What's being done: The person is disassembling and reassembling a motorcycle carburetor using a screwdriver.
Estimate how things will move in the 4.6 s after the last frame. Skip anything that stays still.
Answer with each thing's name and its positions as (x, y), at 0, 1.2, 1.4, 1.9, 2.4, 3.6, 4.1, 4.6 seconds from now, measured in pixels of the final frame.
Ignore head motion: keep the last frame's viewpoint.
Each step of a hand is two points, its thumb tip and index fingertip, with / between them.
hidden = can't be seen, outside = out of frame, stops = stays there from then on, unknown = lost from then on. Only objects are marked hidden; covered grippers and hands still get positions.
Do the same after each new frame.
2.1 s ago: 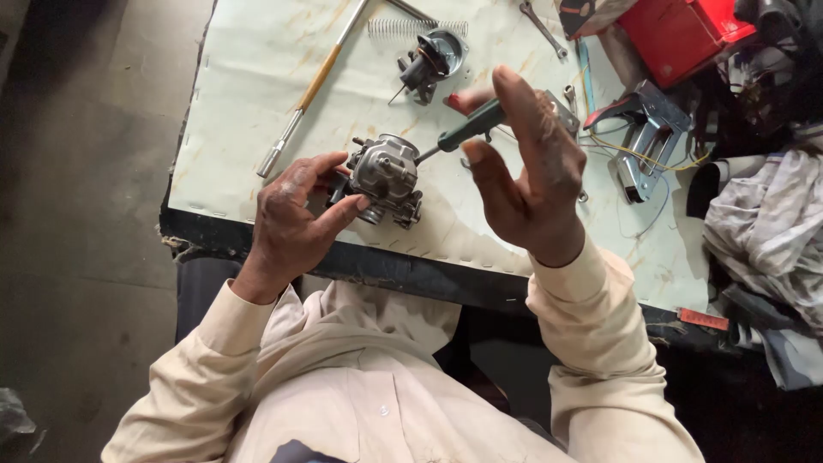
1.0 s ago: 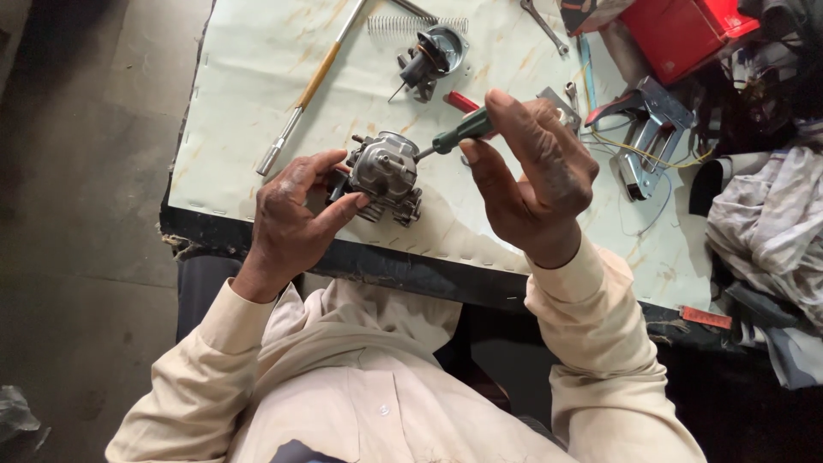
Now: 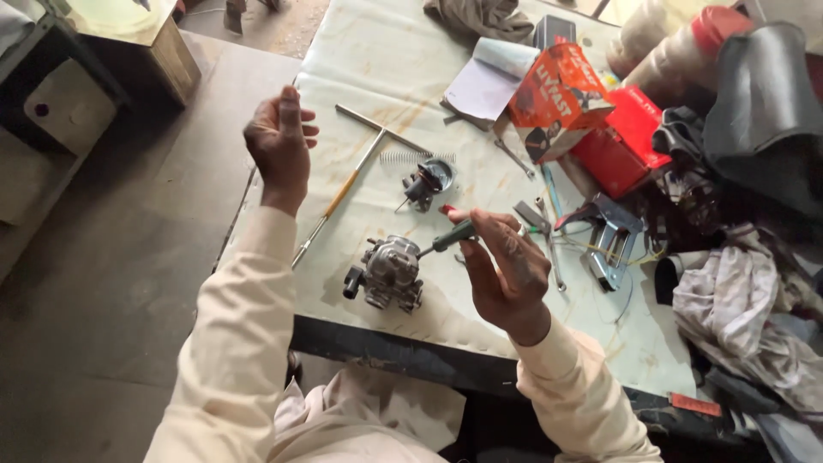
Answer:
left hand: (291, 90)/(303, 105) (330, 126)/(332, 130) (332, 129)/(331, 136) (332, 132)/(330, 137) (333, 131)/(326, 131) stops
right hand: (461, 238)/(473, 208) (459, 251)/(453, 219) (453, 259)/(455, 228) (450, 249)/(461, 221) (456, 236)/(460, 214) (455, 234)/(464, 213) (456, 236)/(458, 211) (454, 242)/(457, 212)

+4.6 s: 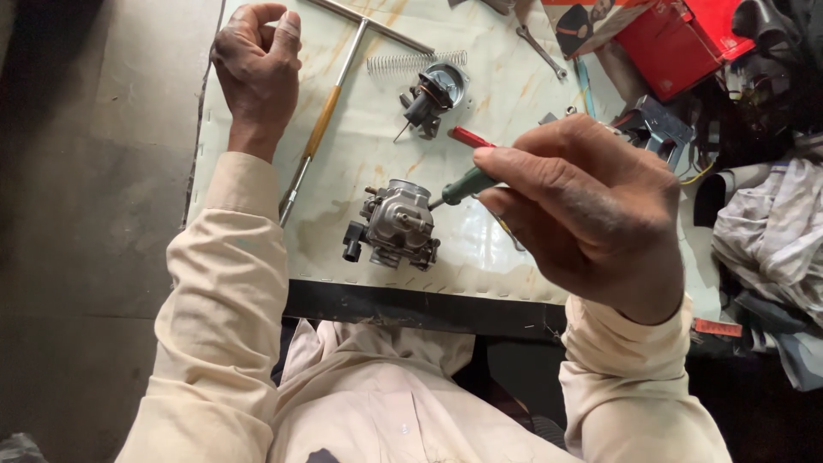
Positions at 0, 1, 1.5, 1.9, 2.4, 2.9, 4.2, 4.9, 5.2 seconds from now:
green-handled screwdriver: (467, 186) (466, 180) (465, 189) (464, 187) (468, 190) (473, 190) (484, 179) (433, 180) (425, 178)
left hand: (294, 12)/(288, 15) (290, 10)/(292, 18) (290, 11)/(294, 17) (291, 11)/(294, 18) (291, 10)/(293, 19) (289, 19)/(292, 29) (382, 241)/(361, 206) (406, 269)/(380, 202) (399, 265)/(378, 197)
right hand: (477, 191)/(483, 150) (480, 180)/(472, 145) (476, 191)/(477, 159) (477, 185)/(476, 154) (477, 190)/(487, 159) (488, 189)/(487, 162) (517, 157)/(544, 119) (473, 161)/(493, 133) (461, 155)/(476, 128)

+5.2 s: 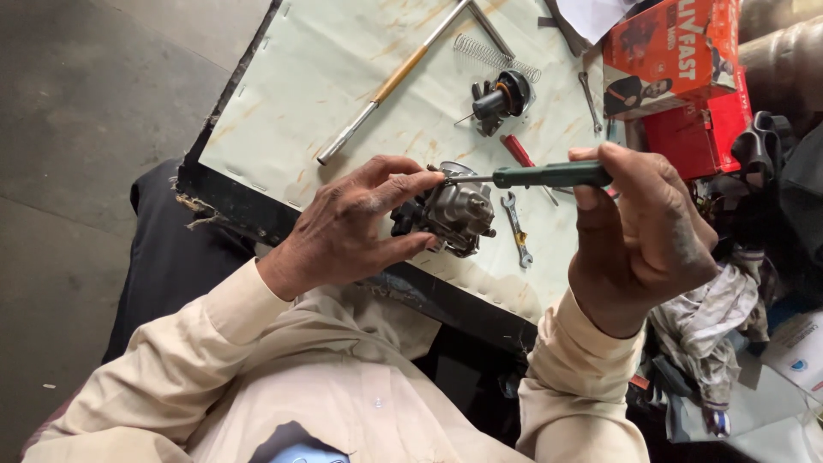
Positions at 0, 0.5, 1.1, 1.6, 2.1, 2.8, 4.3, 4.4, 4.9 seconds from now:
green-handled screwdriver: (531, 176) (528, 170) (518, 157) (538, 150) (529, 152) (522, 149) (522, 148) (519, 148) (515, 153)
left hand: (429, 248)/(444, 176) (429, 243)/(443, 170) (429, 232)/(445, 161) (421, 218)/(435, 153) stops
right hand: (576, 169)/(610, 152) (567, 168)/(603, 129) (532, 150)/(566, 107) (555, 141)/(580, 85) (535, 130)/(566, 98) (520, 137)/(558, 91) (531, 126)/(557, 84) (525, 132)/(548, 96) (510, 132)/(545, 87)

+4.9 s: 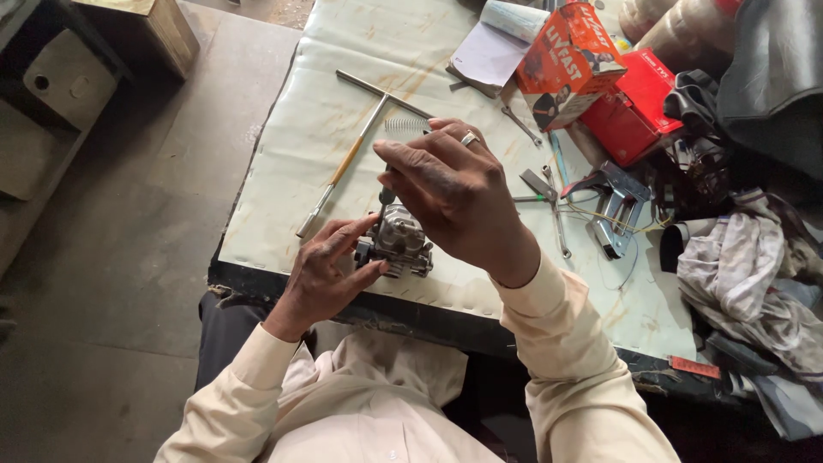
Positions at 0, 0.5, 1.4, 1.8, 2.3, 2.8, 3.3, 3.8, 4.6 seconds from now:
right hand: (383, 181)/(378, 146) (390, 180)/(376, 137) (383, 183)/(376, 130) (381, 187)/(376, 135) (380, 186)/(376, 136) (381, 188)/(376, 126) (378, 197)/(368, 146) (379, 188)/(371, 132) (381, 190)/(375, 133)

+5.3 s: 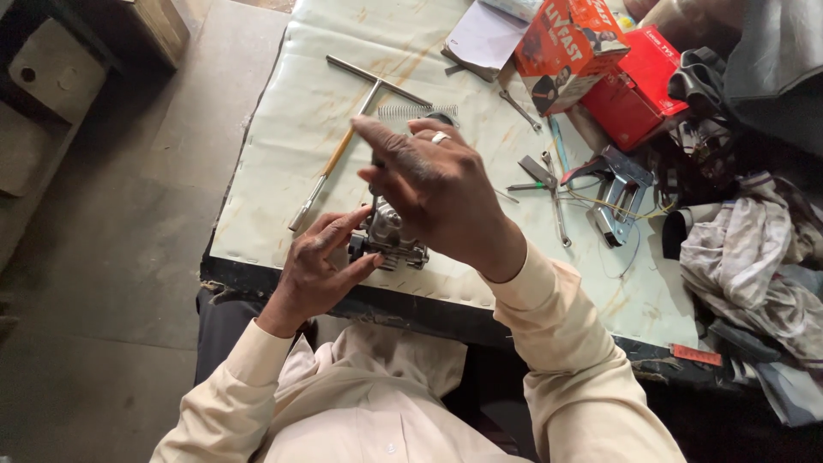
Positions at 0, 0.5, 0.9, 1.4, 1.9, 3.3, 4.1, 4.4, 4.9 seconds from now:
green-handled screwdriver: (375, 185) (376, 183) (401, 172) (422, 218) (413, 209) stops
left hand: (378, 261)/(370, 205) (379, 261)/(370, 204) (380, 266)/(357, 197) (386, 253)/(353, 199) (394, 250)/(366, 190) stops
right hand: (361, 175)/(355, 115) (365, 180)/(362, 126) (413, 156)/(415, 111) (419, 215)/(420, 180) (412, 203)/(413, 166) (412, 203)/(413, 155) (406, 211)/(400, 152) (411, 211)/(407, 159) (405, 215)/(405, 154)

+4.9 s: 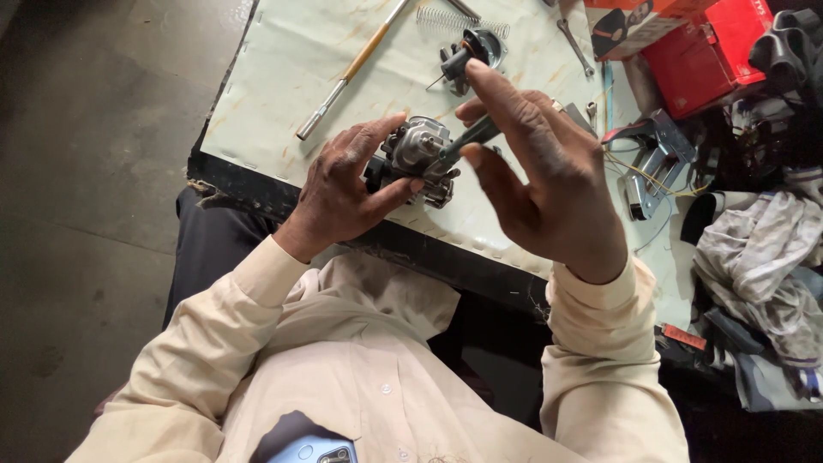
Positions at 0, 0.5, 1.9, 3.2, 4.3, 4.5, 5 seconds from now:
right hand: (457, 146)/(477, 66) (451, 150)/(474, 84) (454, 157)/(469, 93) (447, 159)/(459, 89) (454, 161)/(465, 104) (452, 154)/(468, 90) (450, 159)/(460, 96)

